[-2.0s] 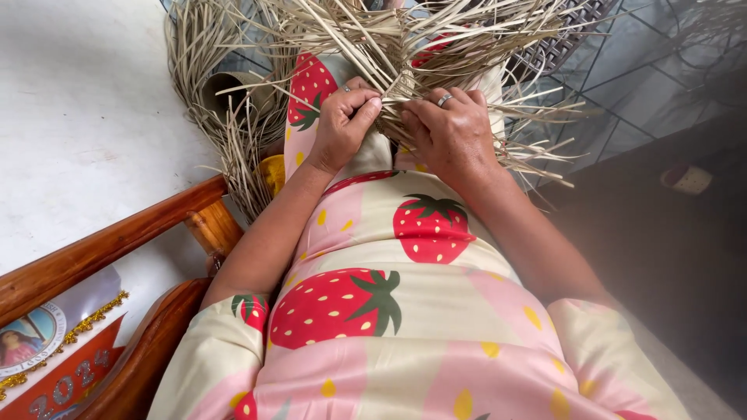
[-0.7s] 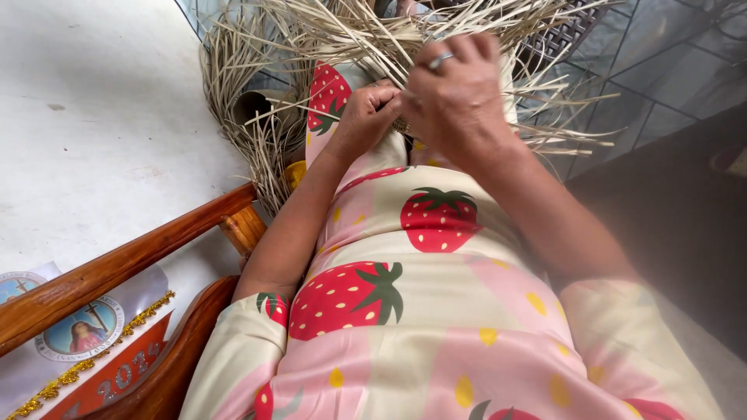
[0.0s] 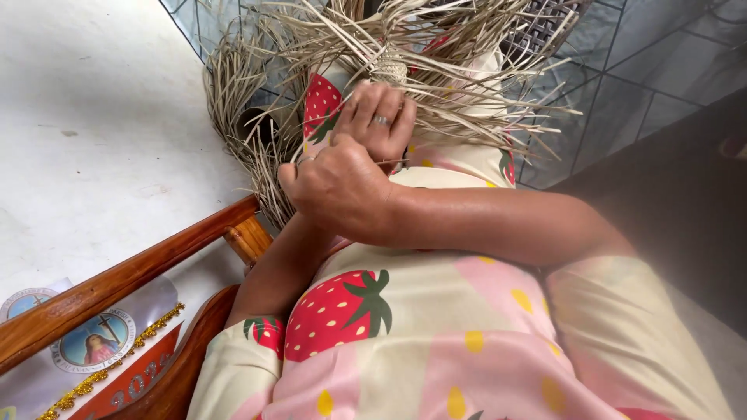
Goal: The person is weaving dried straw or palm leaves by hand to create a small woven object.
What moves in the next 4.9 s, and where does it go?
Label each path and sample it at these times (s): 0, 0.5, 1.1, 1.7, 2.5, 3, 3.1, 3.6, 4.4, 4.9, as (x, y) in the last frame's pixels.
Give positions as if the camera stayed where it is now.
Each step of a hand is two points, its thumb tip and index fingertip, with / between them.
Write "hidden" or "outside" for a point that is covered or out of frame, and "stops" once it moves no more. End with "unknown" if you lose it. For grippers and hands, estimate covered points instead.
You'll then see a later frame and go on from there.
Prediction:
woven straw piece with loose strands: (389, 68) (393, 84) (397, 94) (397, 97) (390, 95) (393, 87) (395, 84) (391, 82) stops
left hand: (399, 109)/(405, 100) (366, 118)/(369, 111) (371, 123)/(373, 107) (372, 125)/(377, 115) (375, 130)/(380, 125) (386, 110)/(383, 108) (380, 113)/(379, 113) (377, 111)/(374, 118) (380, 120)/(359, 115) (360, 94)/(355, 99)
right hand: (308, 171)/(307, 177) (375, 37)/(376, 42) (403, 76)/(382, 77) (414, 72)/(373, 70) (417, 72)/(375, 71) (413, 58)/(369, 55) (418, 45)/(376, 40) (403, 130)/(420, 125) (414, 131)/(408, 128) (416, 126)/(412, 128)

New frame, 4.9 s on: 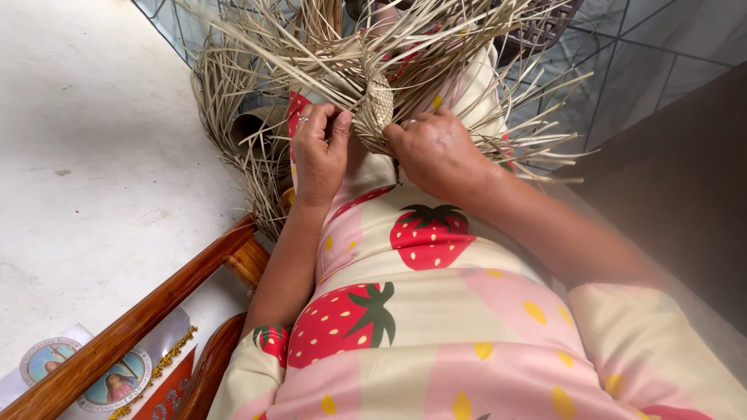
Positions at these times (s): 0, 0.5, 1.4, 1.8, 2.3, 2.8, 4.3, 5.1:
woven straw piece with loose strands: (376, 103) (385, 106) (389, 111) (390, 111) (386, 108) (384, 108) (374, 96) (371, 93)
left hand: (348, 113)/(344, 117) (369, 130)/(370, 125) (376, 133)/(380, 117) (376, 134)/(380, 118) (368, 141)/(375, 122) (374, 120)/(378, 120) (386, 126)/(386, 127) (385, 128)/(384, 117)
right hand: (408, 138)/(404, 141) (392, 92)/(376, 85) (396, 87)/(372, 89) (404, 85)/(380, 85) (403, 79)/(390, 75) (401, 80)/(392, 81) (392, 106)/(389, 110) (383, 104)/(382, 99)

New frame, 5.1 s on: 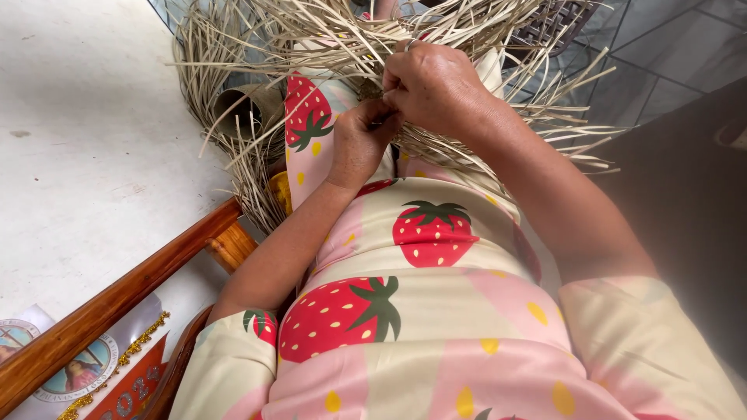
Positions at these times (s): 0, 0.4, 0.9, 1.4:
right hand: (400, 96)/(399, 91) (396, 111)/(395, 103) (415, 134)/(419, 126) (602, 24)/outside

